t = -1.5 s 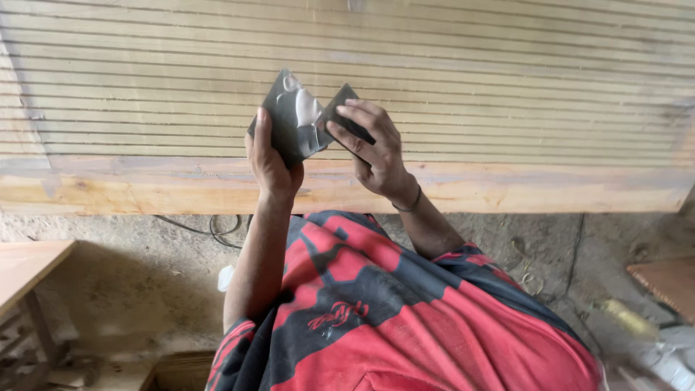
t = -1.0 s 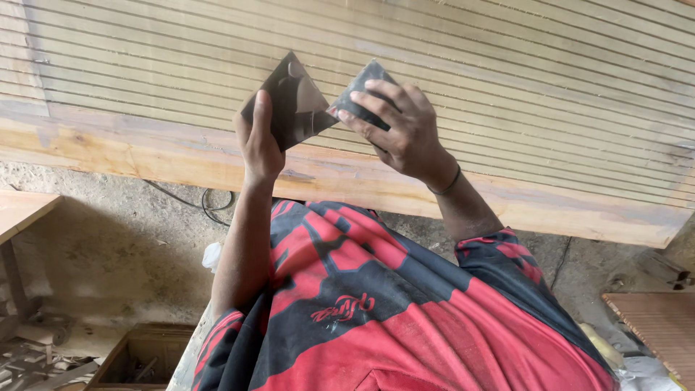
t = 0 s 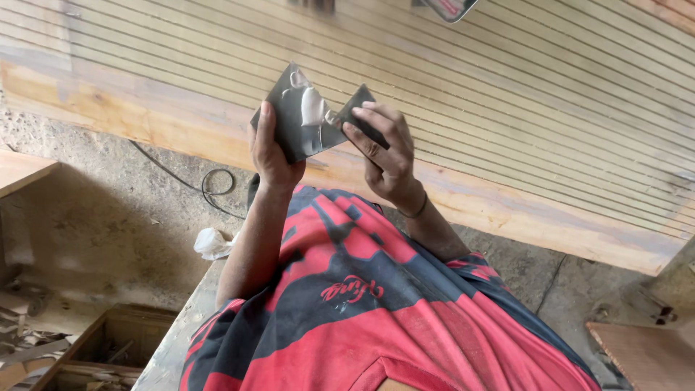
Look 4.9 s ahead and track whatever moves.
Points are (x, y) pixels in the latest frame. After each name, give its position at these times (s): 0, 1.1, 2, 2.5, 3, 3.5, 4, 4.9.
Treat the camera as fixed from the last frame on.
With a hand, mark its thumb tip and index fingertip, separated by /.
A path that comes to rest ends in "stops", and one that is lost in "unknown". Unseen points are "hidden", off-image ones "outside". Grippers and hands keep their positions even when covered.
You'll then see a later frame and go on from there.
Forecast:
large metal putty scraper: (299, 114) (181, 229) (259, 258) (388, 366) outside (596, 361) (633, 279) outside
small metal putty scraper: (364, 117) (208, 235) (263, 300) outside outside outside (693, 366) outside
left hand: (263, 108)/(279, 99) (172, 208)/(198, 200) (258, 239)/(250, 248) (412, 353)/(398, 356) (494, 381)/(497, 376) (599, 348)/(624, 333) (643, 265)/(643, 261) outside/(693, 266)
right hand: (365, 139)/(344, 124) (202, 252)/(176, 235) (263, 301)/(238, 304) outside outside outside (690, 377)/outside outside

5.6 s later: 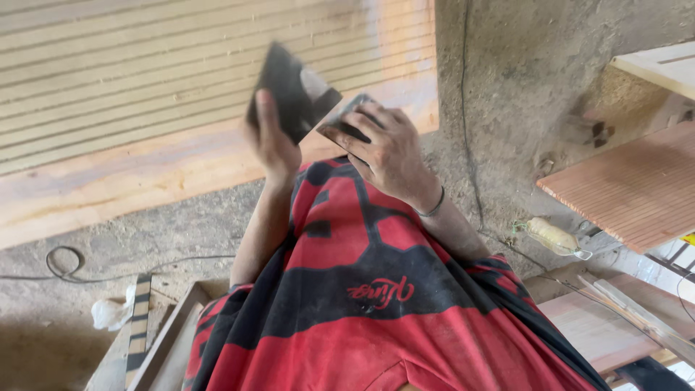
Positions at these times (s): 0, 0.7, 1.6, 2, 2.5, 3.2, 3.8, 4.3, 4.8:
large metal putty scraper: (293, 96) (213, 98) (229, 94) (230, 94) (239, 96) (244, 95) (240, 105) (245, 109) (261, 88)
small metal putty scraper: (350, 122) (349, 26) (344, 30) (346, 27) (356, 30) (359, 28) (369, 29) (377, 23) (388, 21)
left hand: (259, 93)/(274, 78) (179, 97)/(198, 87) (198, 90)/(219, 81) (198, 90)/(221, 85) (206, 92)/(227, 84) (215, 92)/(234, 83) (210, 102)/(232, 93) (216, 104)/(232, 95) (228, 85)/(232, 76)
right hand: (350, 143)/(329, 124) (348, 38)/(341, 9) (345, 43)/(334, 15) (346, 50)/(336, 15) (357, 53)/(345, 19) (362, 53)/(350, 17) (372, 42)/(361, 14) (378, 43)/(370, 9) (390, 29)/(387, 7)

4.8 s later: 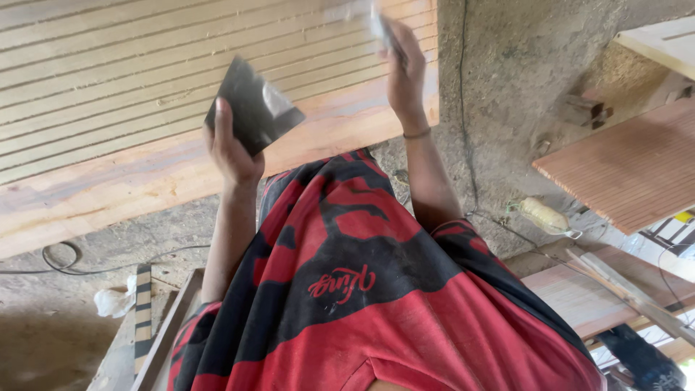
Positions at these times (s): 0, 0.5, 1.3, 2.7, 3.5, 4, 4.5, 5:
large metal putty scraper: (253, 106) (302, 85) (249, 61) (207, 135) (232, 126) (238, 131) stops
small metal putty scraper: (386, 33) (363, 103) (330, 107) (367, 32) (363, 26) (372, 17) (352, 22) (343, 30)
left hand: (218, 107)/(222, 94) (264, 78)/(275, 63) (215, 68)/(220, 48) (171, 134)/(180, 114) (198, 125)/(205, 111) (204, 131)/(209, 119) (208, 131)/(213, 121) (204, 127)/(210, 116)
right hand: (388, 40)/(385, 18) (370, 117)/(347, 99) (337, 114)/(309, 107) (367, 45)/(359, 17) (363, 40)/(353, 12) (373, 36)/(362, 7) (358, 43)/(345, 10) (348, 47)/(333, 16)

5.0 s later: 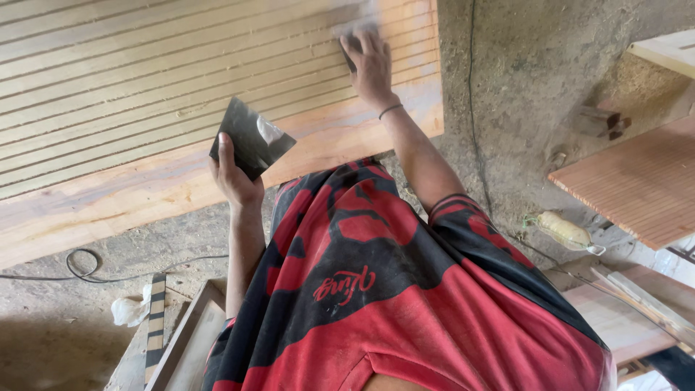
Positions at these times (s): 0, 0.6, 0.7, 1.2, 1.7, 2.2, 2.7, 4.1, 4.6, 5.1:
large metal putty scraper: (251, 139) (300, 86) (301, 95) (271, 103) (255, 94) (201, 125) (222, 128) (229, 118) (234, 117) (240, 118)
small metal putty scraper: (352, 49) (351, 115) (360, 106) (348, 109) (323, 109) (345, 31) (385, 24) (355, 32) (363, 29) (369, 21)
left hand: (219, 139)/(225, 129) (270, 84)/(276, 70) (267, 89)/(274, 71) (242, 108)/(266, 107) (220, 103)/(240, 87) (170, 133)/(194, 117) (191, 132)/(212, 119) (196, 121)/(217, 108) (202, 119)/(224, 106) (208, 121)/(230, 108)
right hand: (357, 65)/(343, 36) (366, 127)/(346, 114) (369, 122)/(348, 107) (352, 133)/(326, 115) (331, 124)/(304, 113) (349, 42)/(334, 18) (382, 33)/(373, 10) (358, 43)/(344, 20) (366, 42)/(352, 20) (372, 39)/(360, 14)

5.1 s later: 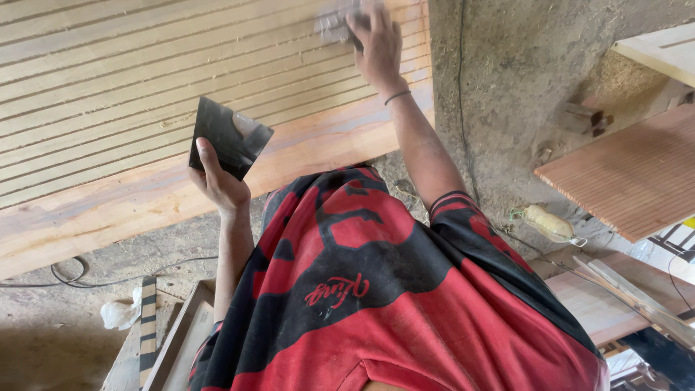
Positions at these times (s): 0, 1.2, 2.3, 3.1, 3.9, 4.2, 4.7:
large metal putty scraper: (229, 138) (236, 143) (239, 156) (291, 143) (249, 154) (202, 157) (214, 177)
small metal putty scraper: (358, 27) (350, 28) (331, 51) (347, 188) (332, 159) (361, 53) (354, 33)
left hand: (197, 143)/(218, 127) (204, 148)/(225, 131) (205, 158)/(210, 139) (256, 144)/(265, 125) (214, 168)/(216, 146) (164, 173)/(167, 154) (183, 180)/(197, 163)
right hand: (361, 45)/(349, 21) (359, 46)/(341, 17) (342, 64)/(322, 42) (355, 200)/(334, 203) (332, 183)/(311, 175) (362, 52)/(345, 41) (355, 47)/(340, 23)

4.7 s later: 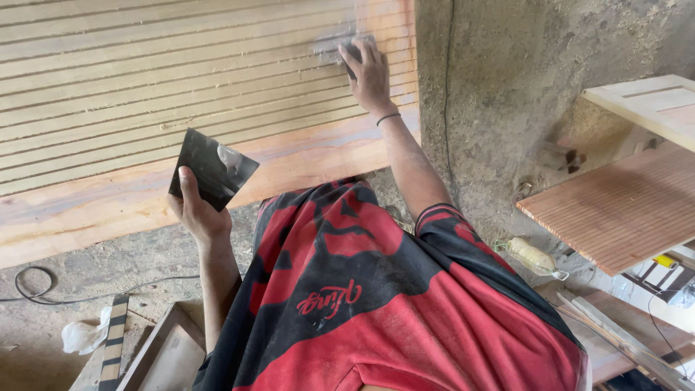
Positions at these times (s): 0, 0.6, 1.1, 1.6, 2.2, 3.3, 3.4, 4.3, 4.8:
large metal putty scraper: (212, 171) (223, 165) (231, 165) (235, 162) (284, 152) (263, 207) (267, 208) (338, 201) (463, 128)
small metal putty scraper: (352, 56) (356, 58) (368, 57) (387, 62) (330, 171) (359, 167) (367, 178) (375, 209) (484, 164)
left hand: (181, 170)/(197, 156) (191, 166)/(207, 152) (203, 164)/(217, 151) (203, 165)/(210, 149) (256, 151)/(266, 137) (243, 203)/(255, 184) (244, 198)/(252, 179) (340, 185)/(351, 167) (464, 108)/(465, 95)
right hand: (352, 70)/(340, 47) (359, 73)/(345, 49) (369, 69)/(357, 45) (389, 72)/(379, 48) (342, 188)/(313, 180) (349, 168)/(360, 153) (361, 172)/(368, 157) (368, 227)/(358, 213) (477, 180)/(471, 168)

